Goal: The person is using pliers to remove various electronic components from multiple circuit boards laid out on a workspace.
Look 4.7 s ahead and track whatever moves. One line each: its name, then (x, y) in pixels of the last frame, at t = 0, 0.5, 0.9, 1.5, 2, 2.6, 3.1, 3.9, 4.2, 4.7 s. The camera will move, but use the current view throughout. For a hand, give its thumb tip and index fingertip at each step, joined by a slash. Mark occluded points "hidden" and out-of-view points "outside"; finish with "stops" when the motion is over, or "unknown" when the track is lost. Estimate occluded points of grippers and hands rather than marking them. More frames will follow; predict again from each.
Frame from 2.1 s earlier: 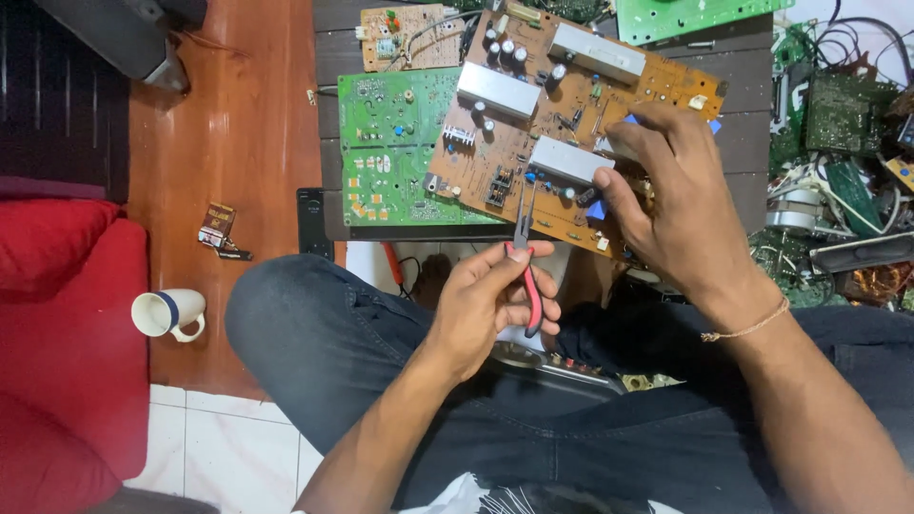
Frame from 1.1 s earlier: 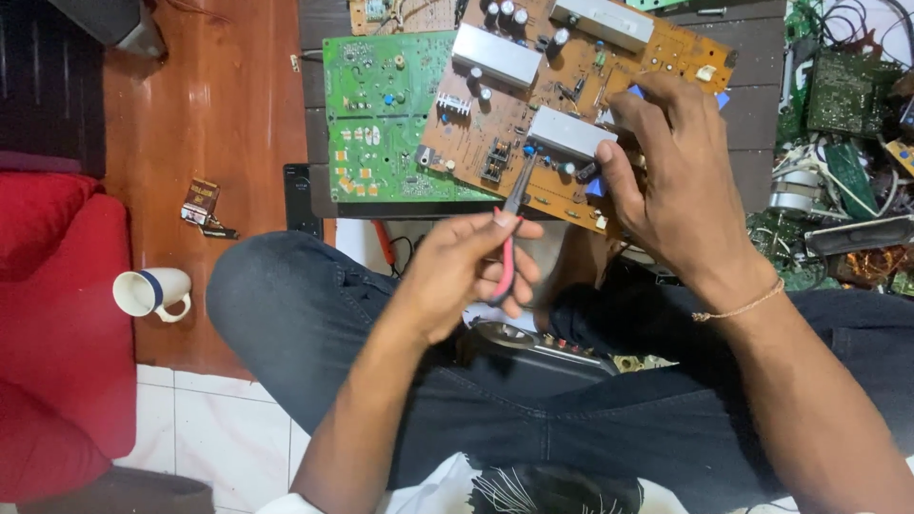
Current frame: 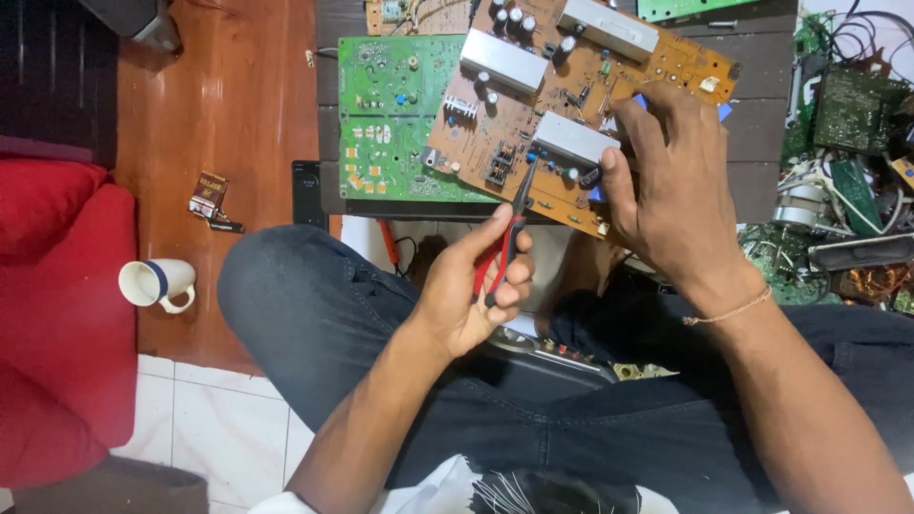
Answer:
red-handled needle-nose pliers: (516, 214) (510, 222) (525, 223) (546, 207) (526, 238) (526, 233) (513, 219) (531, 218) (546, 221) (451, 232)
blue disc capacitor: (531, 157) (527, 162) (530, 166) (532, 161) (530, 166) (530, 166) (531, 166) (529, 167) (537, 166) (442, 171)
left hand: (497, 212)/(521, 243) (519, 235)/(523, 263) (522, 224)/(546, 254) (540, 201)/(562, 223) (528, 251)/(557, 271) (528, 247)/(555, 262) (513, 229)/(526, 267) (529, 215)/(555, 248) (553, 220)/(578, 247) (453, 246)/(485, 269)
right hand: (606, 150)/(614, 107) (577, 175)/(608, 115) (580, 169)/(608, 115) (585, 170)/(607, 109) (574, 174)/(603, 115) (580, 174)/(607, 116) (580, 176)/(606, 120) (585, 170)/(608, 115) (582, 172)/(607, 115) (576, 174)/(597, 114)

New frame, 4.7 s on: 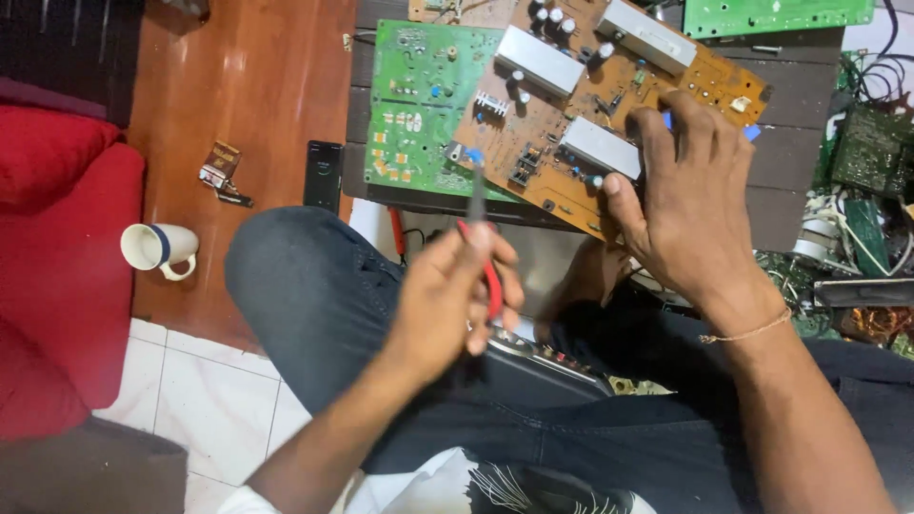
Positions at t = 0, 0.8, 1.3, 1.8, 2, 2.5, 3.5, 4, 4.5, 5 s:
red-handled needle-nose pliers: (476, 217) (530, 246) (545, 229) (548, 221) (551, 221) (549, 222) (563, 209) (562, 209) (552, 212) (574, 203)
blue disc capacitor: (474, 154) (423, 117) stops
left hand: (477, 231)/(505, 259) (529, 262)/(552, 285) (547, 239)/(568, 264) (551, 235)/(566, 263) (557, 232)/(571, 263) (552, 240)/(559, 268) (553, 214)/(574, 247) (555, 214)/(583, 243) (554, 215)/(559, 259) (569, 197)/(590, 232)
right hand: (608, 173)/(637, 115) (608, 168)/(638, 111) (607, 166)/(640, 107) (609, 164)/(639, 110) (610, 163)/(642, 108) (613, 164)/(645, 105) (611, 162)/(644, 104) (612, 166)/(645, 103) (612, 162)/(647, 97) (617, 163)/(645, 104)

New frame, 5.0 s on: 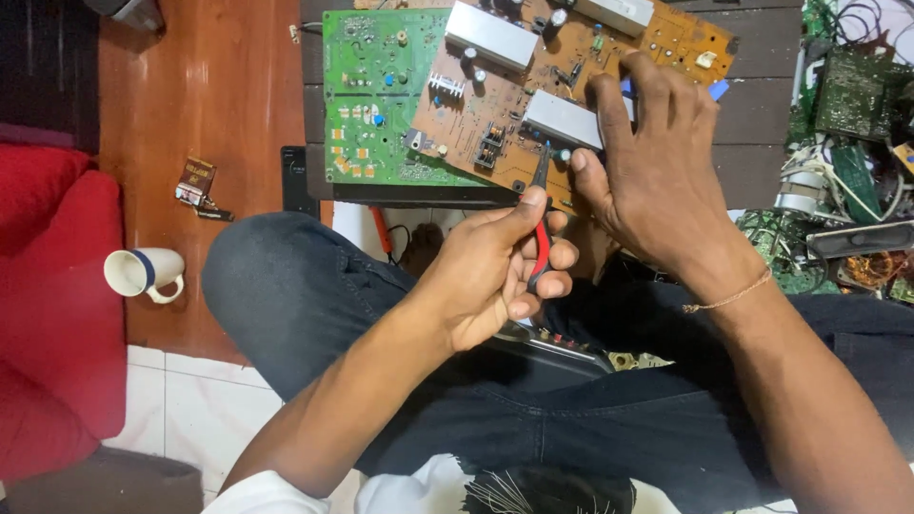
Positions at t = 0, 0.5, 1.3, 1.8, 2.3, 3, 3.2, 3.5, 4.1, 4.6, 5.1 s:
red-handled needle-nose pliers: (537, 194) (511, 213) (527, 206) (512, 198) (517, 199) (551, 195) (537, 197) (513, 211) (538, 193) (508, 208) (505, 200)
left hand: (531, 188)/(556, 222) (509, 222)/(523, 260) (530, 211)/(544, 250) (515, 208)/(518, 248) (515, 202)/(526, 244) (552, 184)/(580, 208) (538, 195)/(573, 224) (513, 223)/(528, 256) (538, 187)/(568, 219) (508, 228)/(509, 262) (509, 217)/(508, 256)

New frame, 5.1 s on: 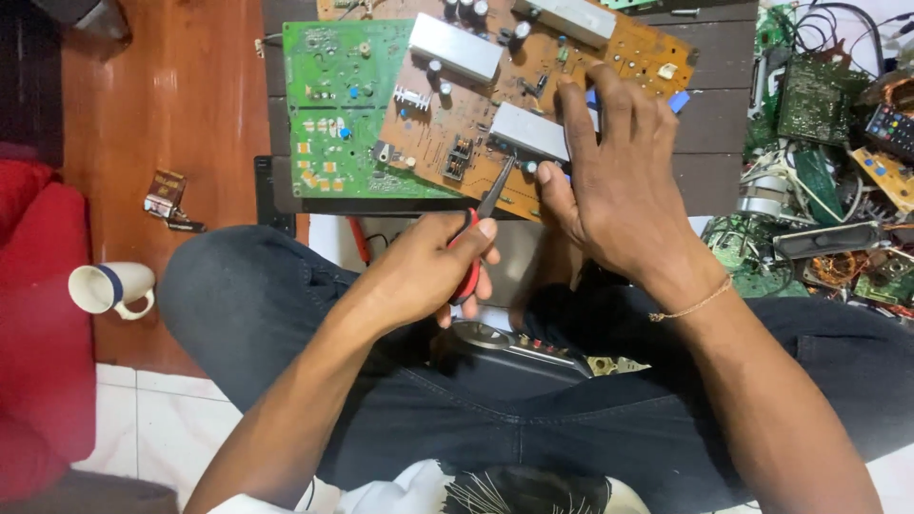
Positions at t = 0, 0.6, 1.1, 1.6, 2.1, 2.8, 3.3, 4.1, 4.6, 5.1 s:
red-handled needle-nose pliers: (484, 210) (482, 207) (510, 199) (503, 206) (481, 201) (478, 195) (482, 212) stops
tiny light-blue capacitor: (511, 157) (516, 160) (520, 160) (525, 155) stops
left hand: (488, 227)/(488, 264) (485, 218)/(474, 261) (506, 197)/(516, 237) (514, 213)/(518, 257) (484, 213)/(451, 229) (467, 204)/(439, 213) (482, 241)/(490, 253) (485, 246)/(497, 255) (483, 236)/(500, 254) (487, 237)/(505, 252)
right hand: (541, 161)/(566, 85) (542, 164)/(568, 90) (550, 162)/(574, 86) (552, 160)/(578, 82) (543, 162)/(531, 136) (541, 165)/(527, 131) (547, 160)/(530, 129) (553, 171)/(543, 160) (564, 172)/(528, 145) (558, 159)/(538, 148)

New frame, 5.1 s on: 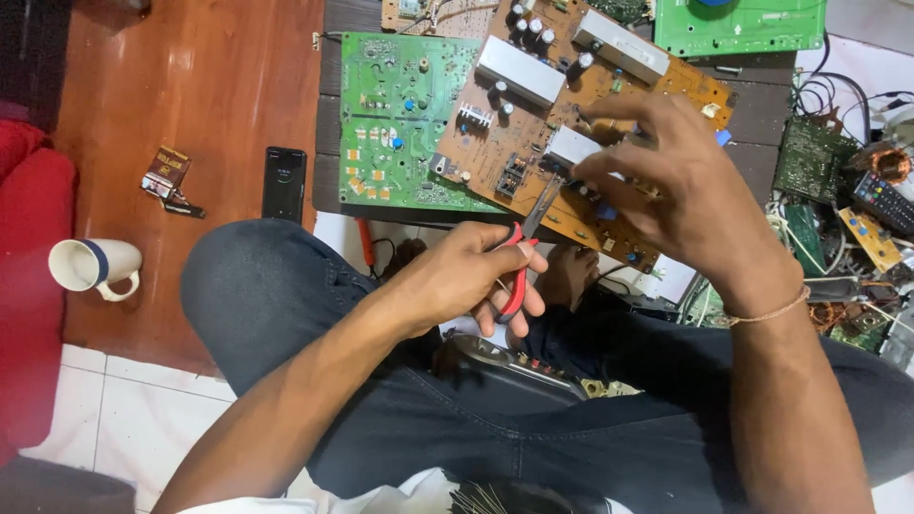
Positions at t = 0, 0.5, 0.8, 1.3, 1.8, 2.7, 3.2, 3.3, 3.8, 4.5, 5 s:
red-handled needle-nose pliers: (526, 231) (527, 230) (526, 227) (524, 224) (529, 224) (530, 228) (534, 205) (538, 198) (504, 227) (355, 160) (356, 152)
left hand: (526, 255)/(537, 271) (529, 250)/(540, 268) (527, 253)/(539, 266) (524, 240)/(530, 266) (527, 235)/(542, 258) (513, 223)/(545, 251) (531, 184)/(530, 241) (539, 185)/(524, 239) (489, 209)/(499, 261) (362, 183)/(358, 199) (356, 176)/(360, 155)
right hand: (600, 187)/(586, 175) (628, 216)/(591, 177) (592, 187)/(587, 159) (602, 202)/(574, 184) (596, 198)/(575, 180) (599, 203)/(579, 181) (598, 203)/(574, 184) (602, 202)/(577, 182) (592, 199)/(588, 186) (585, 159)/(576, 131) (589, 156)/(577, 137)

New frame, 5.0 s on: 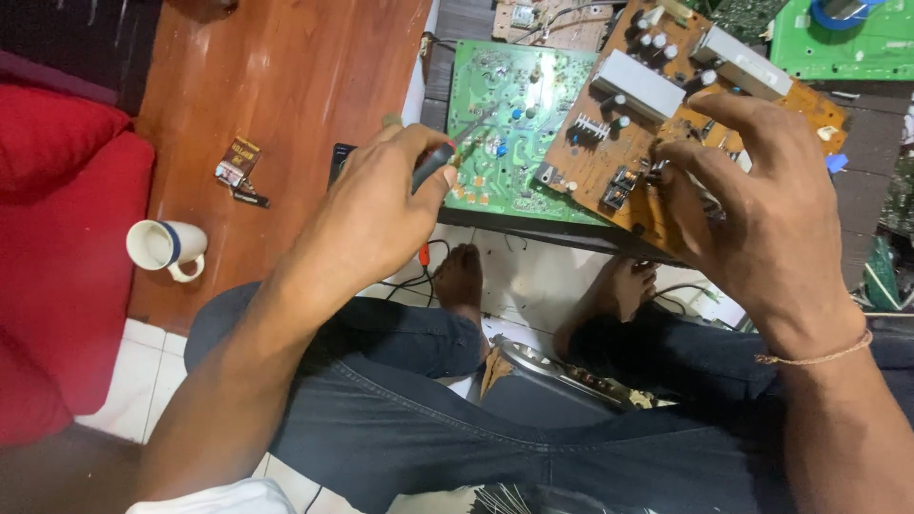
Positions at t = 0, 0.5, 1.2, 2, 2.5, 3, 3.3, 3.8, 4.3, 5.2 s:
red-handled needle-nose pliers: (444, 151) (494, 118) (606, 255) (613, 238) (616, 229) (614, 229) (605, 237) (613, 226) (608, 230) (615, 223)
left hand: (444, 174)/(446, 154) (486, 163)/(509, 138) (607, 272)/(622, 287) (617, 256)/(635, 272) (618, 243)/(633, 259) (610, 242)/(633, 259) (608, 254)/(620, 269) (599, 226)/(632, 250) (606, 236)/(621, 264) (590, 222)/(623, 240)
right hand: (681, 170)/(673, 150) (740, 156)/(741, 140) (715, 175)/(721, 162) (688, 185)/(716, 163) (697, 192)/(685, 162) (693, 196)/(676, 173) (692, 196)/(674, 170) (693, 189)/(675, 168) stops

